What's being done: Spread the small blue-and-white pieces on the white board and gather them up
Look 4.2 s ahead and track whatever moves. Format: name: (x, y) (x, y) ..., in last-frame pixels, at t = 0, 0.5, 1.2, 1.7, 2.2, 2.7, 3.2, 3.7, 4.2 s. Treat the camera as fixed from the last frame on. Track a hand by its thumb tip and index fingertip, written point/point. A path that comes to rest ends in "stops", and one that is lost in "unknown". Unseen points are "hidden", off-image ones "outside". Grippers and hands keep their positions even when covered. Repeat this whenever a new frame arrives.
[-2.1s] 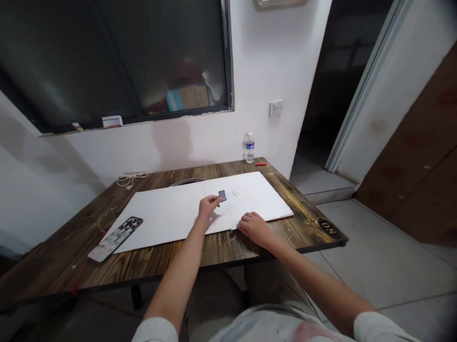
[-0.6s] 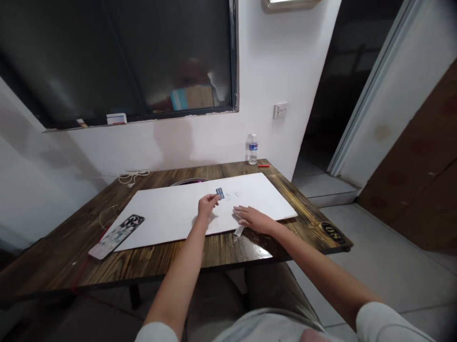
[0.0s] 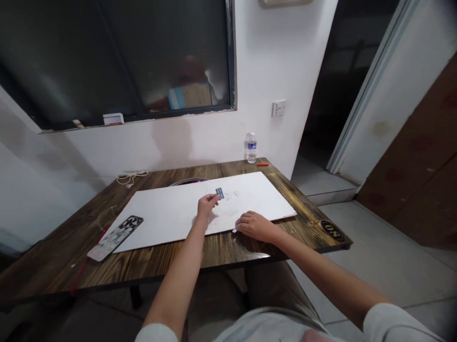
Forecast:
small blue-and-white piece: (235, 230) (230, 196) hidden hidden hidden hidden hidden hidden hidden
small blue-and-white piece: hidden hidden hidden hidden (233, 209) (227, 200) hidden hidden hidden
right hand: (238, 230)/(236, 231) (230, 197)/(232, 202) (230, 206)/(231, 206) (239, 229)/(238, 226) (233, 207)/(235, 211) (228, 194)/(231, 201) (237, 206)/(235, 202) (255, 236)/(247, 222) (258, 230)/(252, 227)

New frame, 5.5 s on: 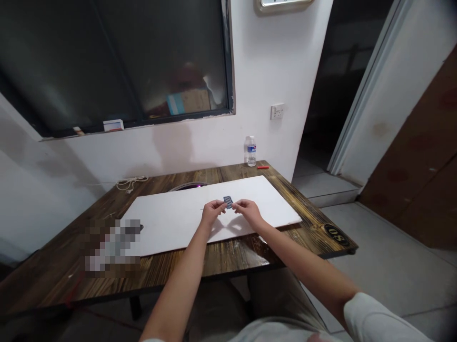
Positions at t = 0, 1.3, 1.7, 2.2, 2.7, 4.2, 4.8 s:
stack of small blue-and-white pieces: (228, 201) (231, 207) (231, 208) (231, 208) (231, 208) (214, 196) (214, 196)
left hand: (229, 205)/(226, 207) (235, 209)/(234, 205) (235, 211)/(237, 205) (235, 211)/(238, 205) (236, 211)/(238, 205) (215, 198)/(212, 197) (214, 198)/(212, 197)
right hand: (232, 204)/(234, 208) (235, 205)/(235, 205) (234, 208)/(235, 199) (234, 209)/(234, 201) (235, 208)/(233, 201) (232, 200)/(229, 194) (231, 200)/(228, 198)

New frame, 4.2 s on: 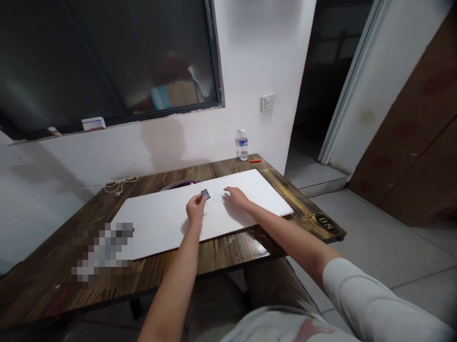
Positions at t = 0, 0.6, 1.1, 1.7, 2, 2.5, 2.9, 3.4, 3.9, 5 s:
stack of small blue-and-white pieces: (205, 194) (205, 194) (207, 195) (215, 198) (210, 196) (210, 197) (210, 198) (216, 197) (201, 194) (202, 195)
small blue-and-white piece: (225, 197) (218, 195) (212, 193) hidden hidden hidden hidden hidden hidden hidden
left hand: (206, 196)/(203, 195) (205, 196)/(204, 195) (208, 198)/(206, 197) (218, 200)/(215, 199) (211, 198)/(209, 197) (211, 198)/(209, 198) (212, 199)/(209, 199) (218, 200)/(216, 199) (202, 195)/(200, 195) (204, 196)/(201, 196)
right hand: (224, 196)/(221, 190) (223, 197)/(221, 195) (212, 191)/(213, 189) (219, 189)/(221, 192) (227, 202)/(222, 197) (226, 200)/(223, 200) (222, 193)/(222, 195) (216, 197)/(219, 198) (216, 207)/(213, 201) (225, 206)/(220, 207)

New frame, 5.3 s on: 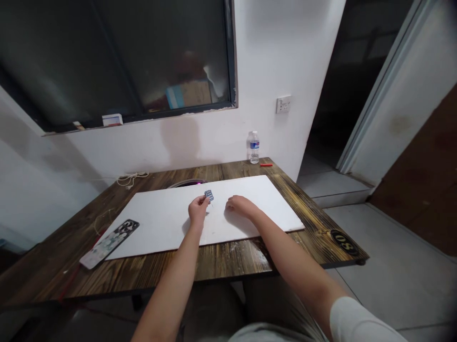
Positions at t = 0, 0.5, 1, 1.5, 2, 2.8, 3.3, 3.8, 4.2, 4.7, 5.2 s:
stack of small blue-and-white pieces: (208, 196) (210, 197) (210, 197) (212, 197) (215, 198) (219, 196) (228, 190) stops
small blue-and-white piece: (227, 206) (231, 206) (231, 206) (224, 196) hidden hidden hidden hidden hidden hidden hidden
left hand: (210, 197)/(207, 197) (211, 198)/(208, 197) (211, 198)/(209, 198) (215, 199)/(212, 199) (219, 200)/(216, 202) (214, 198)/(213, 198) (215, 209)/(216, 204) (218, 212)/(220, 212) (221, 215)/(224, 213) (221, 214)/(224, 212) (219, 212)/(219, 213)
right hand: (232, 209)/(228, 211) (232, 211)/(227, 207) (231, 211)/(230, 206) (225, 197)/(226, 198) (219, 200)/(215, 198) (220, 198)/(221, 198) (228, 190)/(228, 191) stops

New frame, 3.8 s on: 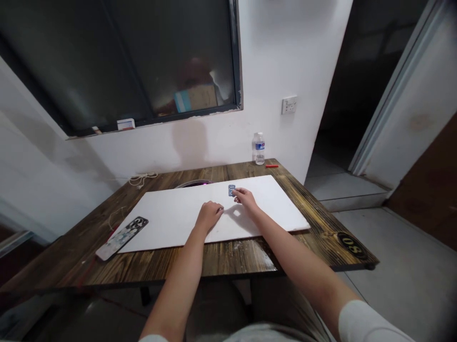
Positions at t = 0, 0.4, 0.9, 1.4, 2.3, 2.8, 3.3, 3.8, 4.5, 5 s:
stack of small blue-and-white pieces: (231, 190) (232, 191) (233, 190) (233, 190) (226, 196) (221, 200) (229, 194) stops
small blue-and-white piece: hidden (225, 211) (224, 209) (221, 209) (223, 201) hidden hidden hidden hidden hidden
left hand: (223, 211)/(225, 211) (225, 214)/(229, 212) (226, 213)/(228, 211) (224, 211)/(223, 212) (224, 202)/(220, 202) (224, 203)/(218, 199) (207, 201)/(207, 201) (214, 210)/(214, 208) (217, 210)/(215, 207) (211, 203)/(211, 207)
right hand: (231, 191)/(233, 192) (232, 191)/(233, 193) (232, 191)/(234, 192) (233, 190)/(234, 192) (226, 197)/(229, 198) (223, 203)/(224, 203) (229, 194)/(230, 195) stops

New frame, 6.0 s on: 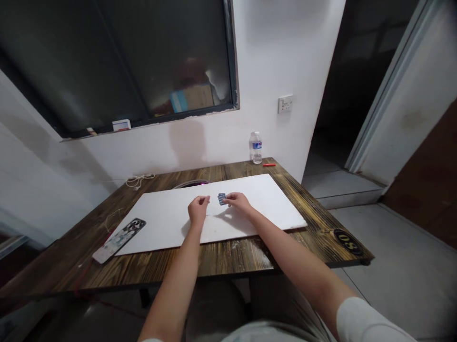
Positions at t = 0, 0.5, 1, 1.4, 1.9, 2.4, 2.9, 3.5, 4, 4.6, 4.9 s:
left hand: (208, 197)/(209, 201) (212, 212)/(209, 209) (212, 211)/(208, 212) (212, 211)/(207, 211) (213, 211)/(209, 210) (214, 202)/(215, 204) (218, 201)/(220, 203) (223, 204)/(225, 206) (207, 199)/(207, 201) (214, 210)/(212, 214) (228, 215)/(228, 216)

